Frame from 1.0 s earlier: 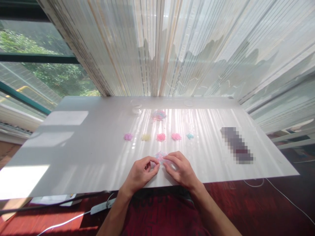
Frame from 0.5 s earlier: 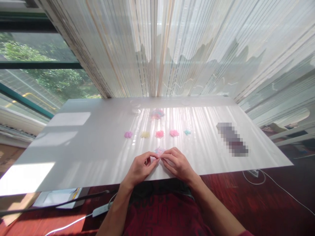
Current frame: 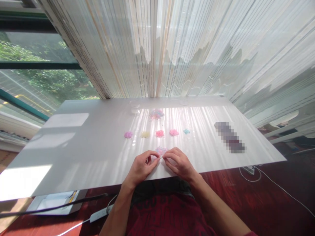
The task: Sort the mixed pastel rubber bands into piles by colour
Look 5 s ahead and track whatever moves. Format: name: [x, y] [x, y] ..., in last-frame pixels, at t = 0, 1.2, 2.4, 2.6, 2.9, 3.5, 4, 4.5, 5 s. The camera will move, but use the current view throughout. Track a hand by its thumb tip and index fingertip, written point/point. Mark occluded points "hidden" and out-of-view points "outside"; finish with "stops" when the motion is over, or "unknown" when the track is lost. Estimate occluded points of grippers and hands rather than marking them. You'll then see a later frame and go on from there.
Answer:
light blue rubber band: [161, 157] [189, 129] hidden hidden hidden hidden hidden hidden hidden
left hand: [158, 159]/[159, 158] [158, 157]/[158, 159] [157, 156]/[159, 151] [158, 157]/[161, 151] [160, 155]/[162, 149] [160, 151]/[162, 147] [163, 155]/[164, 147] [163, 155]/[163, 145] [164, 156]/[165, 148]
right hand: [165, 158]/[162, 158] [189, 128]/[189, 130] [185, 136]/[182, 137] [174, 147]/[172, 148] [172, 149]/[170, 150] [170, 150]/[167, 150] [173, 146]/[171, 147] [167, 146]/[164, 148] [171, 148]/[170, 149]

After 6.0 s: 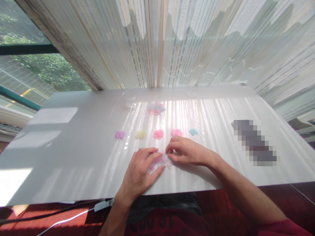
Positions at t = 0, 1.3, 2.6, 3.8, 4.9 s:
left hand: [161, 164]/[162, 155] [160, 163]/[161, 156] [154, 158]/[157, 160] [155, 159]/[156, 157] [154, 160]/[156, 161]
right hand: [170, 156]/[167, 156] [169, 155]/[168, 156] [162, 160]/[160, 157] [162, 160]/[161, 160] [162, 160]/[162, 160]

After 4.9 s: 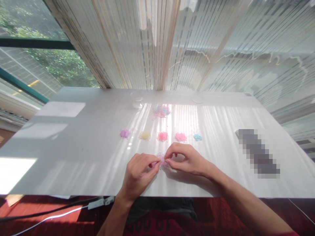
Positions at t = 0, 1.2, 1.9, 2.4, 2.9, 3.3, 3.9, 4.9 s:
light blue rubber band: [163, 159] [198, 136] [195, 134] hidden hidden hidden hidden hidden
left hand: [158, 162]/[160, 163] [157, 163]/[160, 162] [155, 160]/[158, 159] [147, 164]/[151, 158] [152, 164]/[154, 164] [151, 165]/[153, 163] [154, 163]/[157, 162] [158, 164]/[160, 163]
right hand: [166, 162]/[166, 162] [200, 137]/[199, 137] [199, 136]/[194, 135] [169, 159]/[164, 158] [163, 164]/[159, 161] [166, 166]/[166, 159] [168, 160]/[166, 160] [167, 163]/[165, 162]

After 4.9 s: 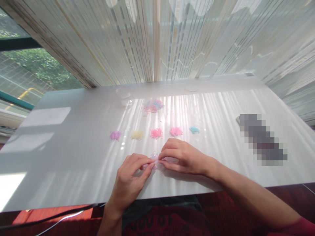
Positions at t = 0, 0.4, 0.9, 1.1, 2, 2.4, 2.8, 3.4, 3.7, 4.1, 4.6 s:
light blue rubber band: [157, 160] [157, 161] [168, 144] [199, 126] [197, 132] hidden hidden hidden hidden hidden hidden
left hand: [152, 164]/[154, 163] [151, 164]/[154, 163] [148, 161]/[150, 162] [146, 162]/[148, 164] [146, 161]/[148, 163] [150, 161]/[152, 155] [150, 160]/[152, 158] [151, 159]/[152, 159] stops
right hand: [161, 163]/[159, 162] [161, 162]/[160, 162] [173, 145]/[172, 147] [201, 127]/[201, 129] [200, 134]/[200, 134] [173, 153]/[171, 155] [158, 156]/[157, 156] [160, 157]/[159, 158] [160, 157]/[160, 158] [162, 156]/[161, 157] [156, 163]/[154, 160]

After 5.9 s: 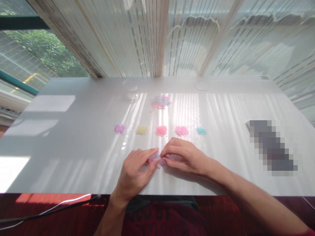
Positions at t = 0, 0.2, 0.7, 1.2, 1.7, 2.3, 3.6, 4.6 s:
light blue rubber band: hidden [159, 157] [158, 155] [169, 150] [207, 132] [204, 134] hidden hidden
left hand: [156, 159]/[158, 152] [156, 160]/[159, 157] [155, 159]/[157, 159] [153, 159]/[156, 160] [153, 159]/[156, 161] [154, 159]/[156, 161] [156, 164]/[158, 163] [157, 164]/[158, 164]
right hand: [163, 161]/[161, 160] [163, 161]/[161, 160] [163, 157]/[160, 158] [175, 152]/[173, 153] [210, 135]/[210, 135] [207, 135]/[209, 136] [164, 166]/[162, 163] [166, 164]/[164, 164]

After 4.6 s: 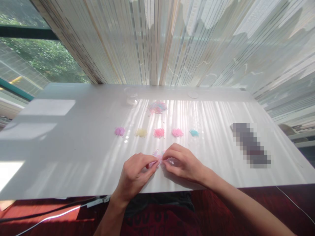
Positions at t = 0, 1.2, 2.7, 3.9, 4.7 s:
light blue rubber band: [160, 159] [199, 134] [196, 131] hidden hidden
left hand: [157, 162]/[158, 162] [157, 161]/[158, 161] [156, 161]/[158, 162] [148, 163]/[150, 161] [159, 161]/[160, 157]
right hand: [165, 163]/[163, 162] [200, 135]/[201, 136] [200, 136]/[197, 133] [172, 162]/[169, 154] [171, 158]/[166, 156]

